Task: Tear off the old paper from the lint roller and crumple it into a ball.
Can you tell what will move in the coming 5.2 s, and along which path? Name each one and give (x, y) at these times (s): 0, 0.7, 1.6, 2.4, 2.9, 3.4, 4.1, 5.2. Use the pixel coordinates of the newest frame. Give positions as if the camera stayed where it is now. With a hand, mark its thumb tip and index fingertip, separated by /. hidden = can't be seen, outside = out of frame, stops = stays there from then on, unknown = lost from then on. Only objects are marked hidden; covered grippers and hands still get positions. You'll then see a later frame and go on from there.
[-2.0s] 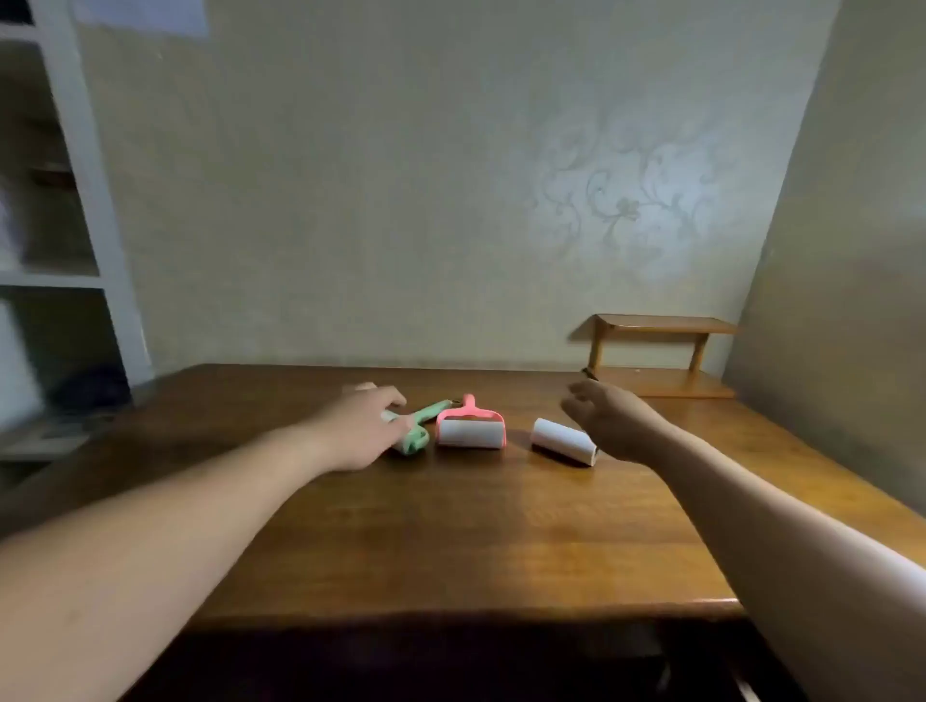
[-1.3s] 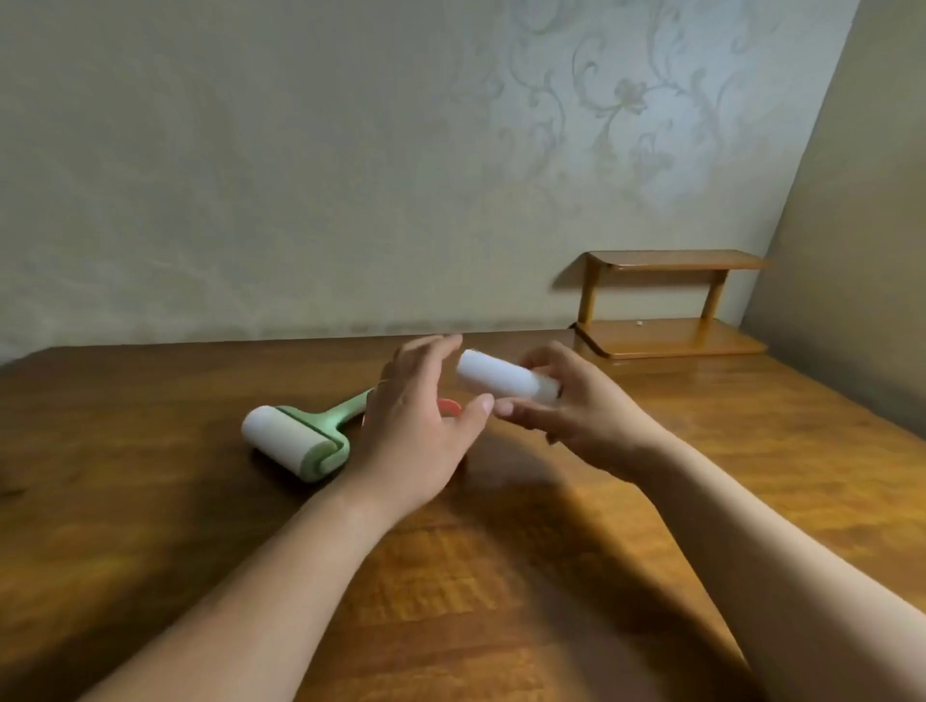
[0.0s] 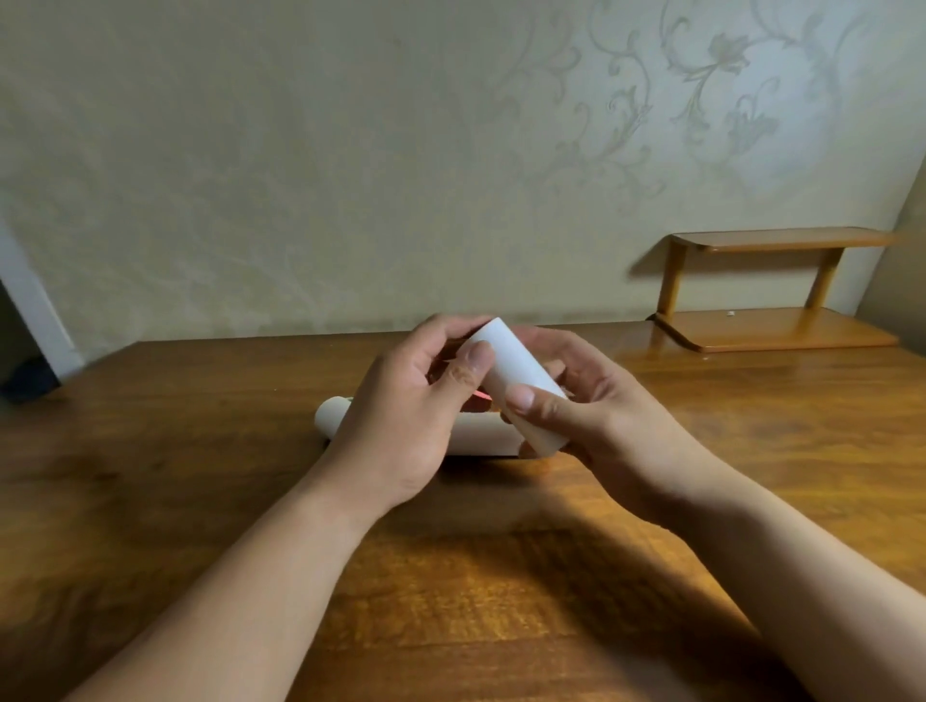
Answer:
white lint roller refill roll: (519, 385) (532, 367) (529, 373) (532, 366) (530, 367) (529, 371) (547, 365) (529, 412)
white adhesive paper sheet: hidden hidden hidden hidden hidden hidden (472, 345) (475, 364)
left hand: (482, 341)/(492, 317) (474, 352)/(497, 352) (457, 348)/(491, 367) (458, 351)/(467, 360) (456, 362)/(471, 372) (459, 361)/(466, 363) (435, 361)/(449, 367) (485, 363)/(487, 378)
right hand: (514, 391)/(505, 340) (510, 405)/(519, 335) (508, 412)/(519, 336) (513, 405)/(533, 324) (513, 408)/(536, 324) (508, 409)/(530, 326) (551, 365)/(515, 362) (528, 436)/(538, 385)

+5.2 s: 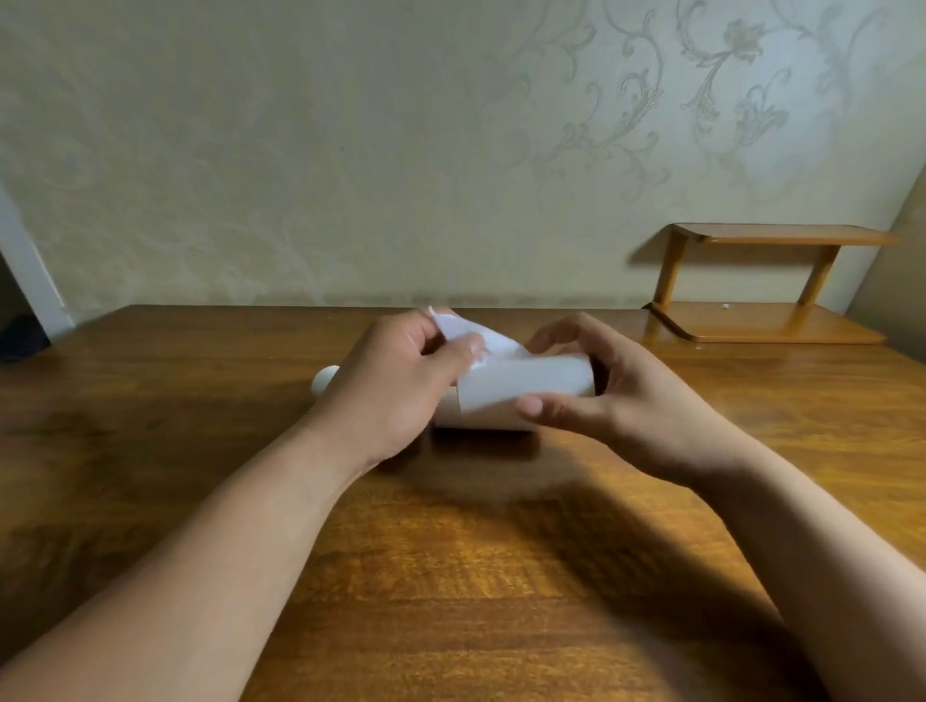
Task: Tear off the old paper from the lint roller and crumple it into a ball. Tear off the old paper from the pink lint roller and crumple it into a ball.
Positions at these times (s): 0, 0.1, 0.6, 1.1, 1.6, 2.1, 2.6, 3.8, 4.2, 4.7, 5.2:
white lint roller refill roll: (525, 385) (528, 381) (514, 371) (595, 386) (588, 352) (579, 352) (609, 357) (573, 400) (582, 415) (568, 403) (568, 403)
pink lint roller: (480, 418) (480, 418) (480, 418) (480, 418) (480, 418) (480, 418) (480, 418) (480, 418) (494, 415) (487, 330) (408, 277)
white adhesive paper sheet: (475, 337) (477, 333) (464, 325) (489, 338) (461, 325) (484, 359) (432, 358) (490, 473) (474, 466) stops
left hand: (485, 336)/(485, 352) (465, 317)/(477, 337) (414, 311)/(430, 315) (416, 312)/(443, 304) (388, 306)/(421, 290) (469, 300)/(490, 326) (438, 340)/(455, 345) (508, 433)/(527, 429) (476, 401)/(484, 370) (474, 349)/(470, 323) (423, 297)/(411, 275)
right hand: (524, 407)/(535, 360) (543, 373)/(539, 358) (546, 346)/(524, 376) (585, 307)/(543, 331) (560, 345)/(542, 355) (573, 339)/(535, 340) (596, 319)/(592, 330) (579, 362)/(578, 356) (584, 346)/(588, 380) (614, 315)/(609, 364) (568, 284)/(569, 274)

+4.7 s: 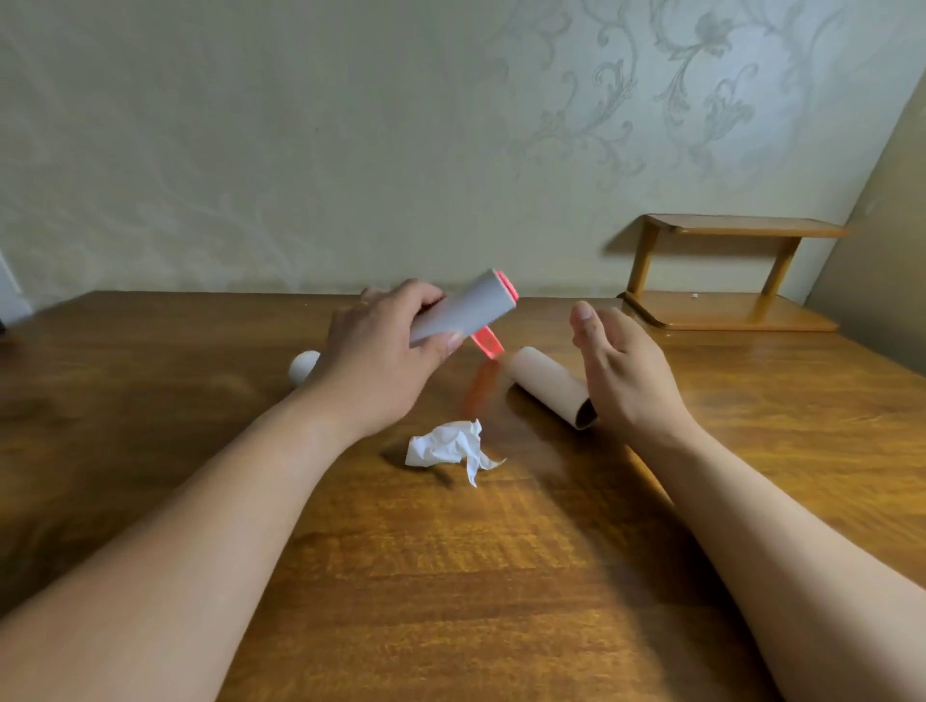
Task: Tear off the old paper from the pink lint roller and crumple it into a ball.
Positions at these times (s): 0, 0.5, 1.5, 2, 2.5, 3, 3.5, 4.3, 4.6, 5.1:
pink lint roller: (463, 311) (383, 256) (470, 271) (455, 286) (449, 288) (446, 275) (447, 293) (467, 347) (472, 378) (470, 404)
left hand: (452, 334)/(448, 308) (401, 281)/(389, 260) (460, 331)/(435, 234) (455, 300)/(454, 278) (415, 278)/(460, 272) (428, 252)/(474, 265) (433, 255)/(480, 272) (461, 296)/(459, 284) (466, 318)/(458, 321) (440, 323)/(447, 341)
right hand: (587, 301)/(583, 349) (543, 270)/(545, 261) (492, 286)/(461, 341) (481, 317)/(508, 249) (487, 299)/(485, 263) (476, 302)/(486, 302) (483, 294)/(478, 292) (462, 333)/(476, 282) (455, 363)/(460, 305) (448, 379)/(459, 337)

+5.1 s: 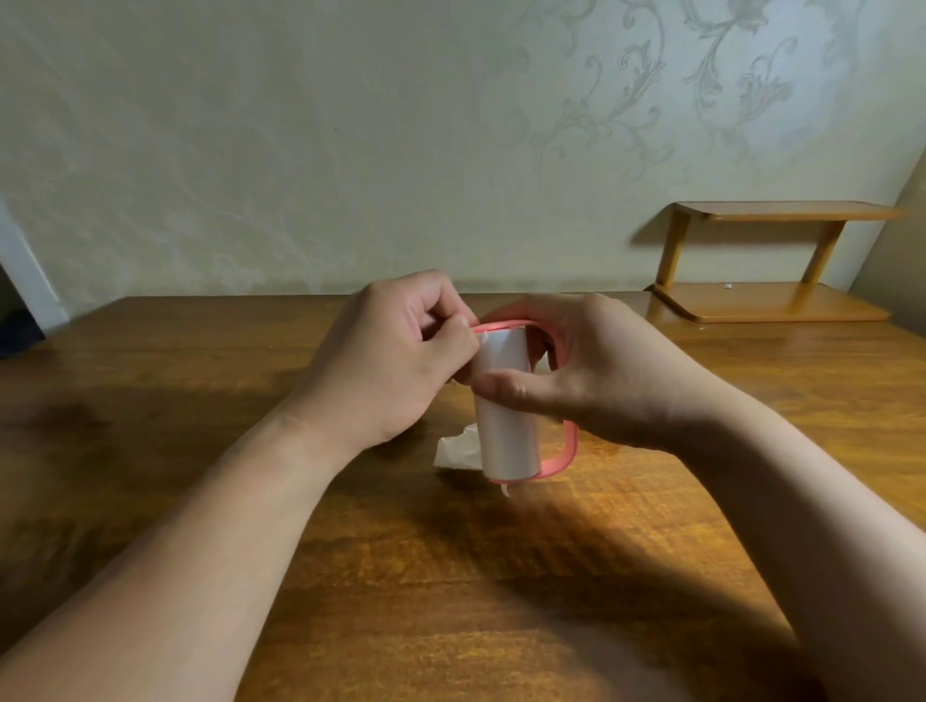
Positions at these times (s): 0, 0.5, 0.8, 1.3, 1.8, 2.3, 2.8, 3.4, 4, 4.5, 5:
pink lint roller: (512, 407) (522, 382) (521, 382) (520, 372) (519, 374) (511, 354) (495, 344) (533, 339) (540, 332) (522, 354) (530, 347)
white adhesive paper sheet: hidden hidden hidden hidden hidden (473, 270) (441, 291) (454, 333) (471, 337) (463, 373) (464, 354)
left hand: (467, 319)/(474, 338) (496, 327)/(490, 313) (484, 315)/(479, 321) (474, 274)/(461, 306) (510, 300)/(482, 317) (464, 228)/(478, 288) (420, 259)/(421, 294) (406, 249)/(394, 281) (473, 306)/(461, 323) (463, 317)/(489, 333) (481, 322)/(450, 327)
right hand: (478, 378)/(486, 334) (492, 347)/(501, 309) (485, 346)/(502, 311) (472, 346)/(510, 288) (478, 332)/(510, 295) (500, 316)/(500, 296) (521, 300)/(510, 317) (566, 261)/(555, 314) (581, 257)/(556, 289) (562, 279)/(547, 308) (570, 274)/(566, 319)

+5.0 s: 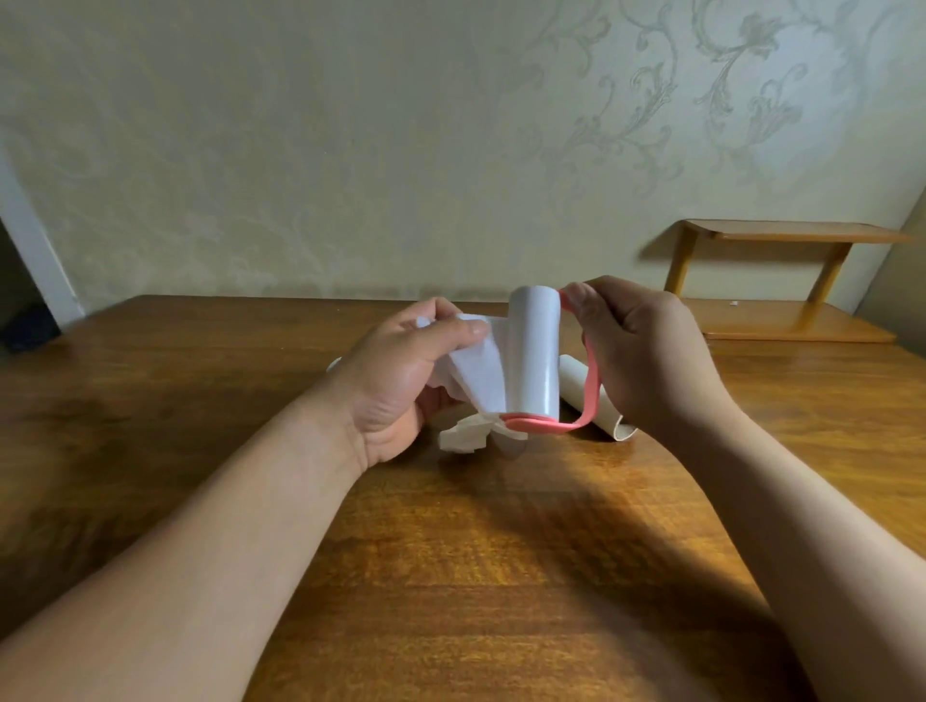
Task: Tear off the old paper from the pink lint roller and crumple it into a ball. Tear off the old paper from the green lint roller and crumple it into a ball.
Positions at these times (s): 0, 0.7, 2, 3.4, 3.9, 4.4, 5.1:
pink lint roller: (538, 358) (545, 350) (618, 295) (522, 369) (506, 378) stops
green lint roller: (416, 408) (416, 408) (416, 408) (416, 408) (416, 408) (392, 409) (384, 394)
white adhesive paper sheet: (475, 363) (485, 395) (452, 369) (424, 409) (469, 357) (497, 437) (517, 455)
left hand: (492, 333)/(462, 337) (518, 367)/(514, 352) (455, 354)/(476, 330) (446, 299)/(448, 319) (439, 310)/(495, 330) (421, 326)/(415, 340) (380, 415)/(415, 378)
right hand: (579, 288)/(574, 332) (589, 276)/(566, 308) (657, 261)/(617, 294) (572, 343)/(551, 337) (477, 361)/(475, 312) (492, 421)/(472, 417) (527, 343)/(512, 348)

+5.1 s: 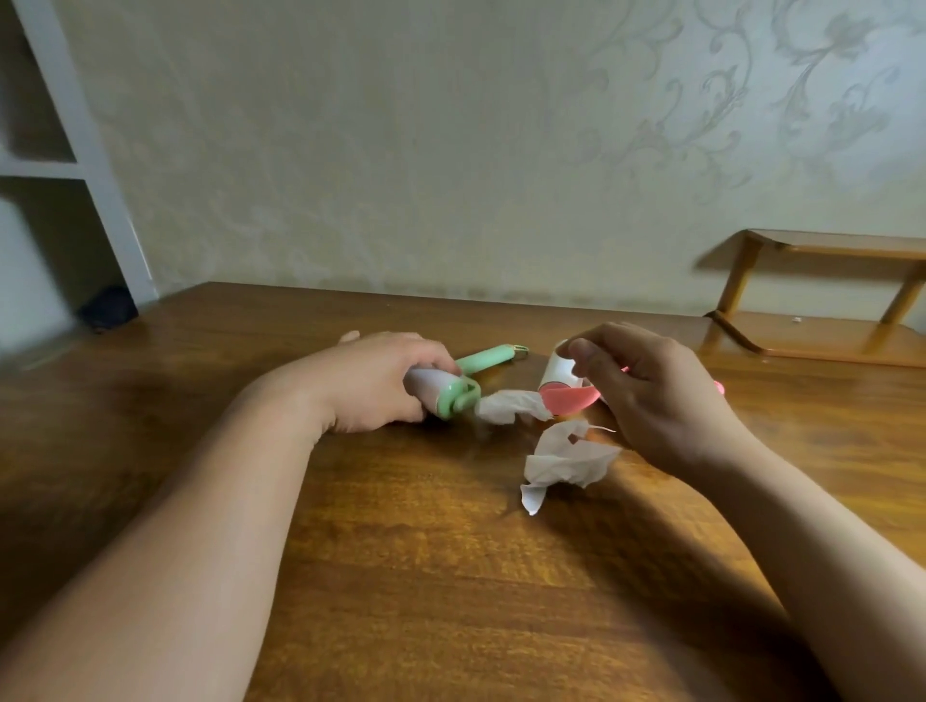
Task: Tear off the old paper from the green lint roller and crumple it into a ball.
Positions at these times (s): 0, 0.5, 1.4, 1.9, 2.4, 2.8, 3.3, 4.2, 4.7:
green lint roller: (437, 389) (459, 285) (563, 298) (556, 308) (556, 305) (559, 330) (552, 342) (552, 343) (559, 337)
left hand: (429, 410)/(465, 375) (473, 306)/(451, 267) (534, 284)/(535, 279) (599, 319)/(553, 269) (573, 340)/(542, 256) (564, 311)/(567, 291) (586, 346)/(553, 268) (564, 319)/(565, 280) (585, 332)/(573, 282)
right hand: (582, 348)/(565, 352) (556, 352)/(569, 306) (587, 319)/(596, 330) (594, 309)/(591, 337) (590, 303)/(569, 326) (600, 308)/(571, 327) (596, 320)/(568, 336) (612, 302)/(579, 338) (610, 295)/(583, 345)

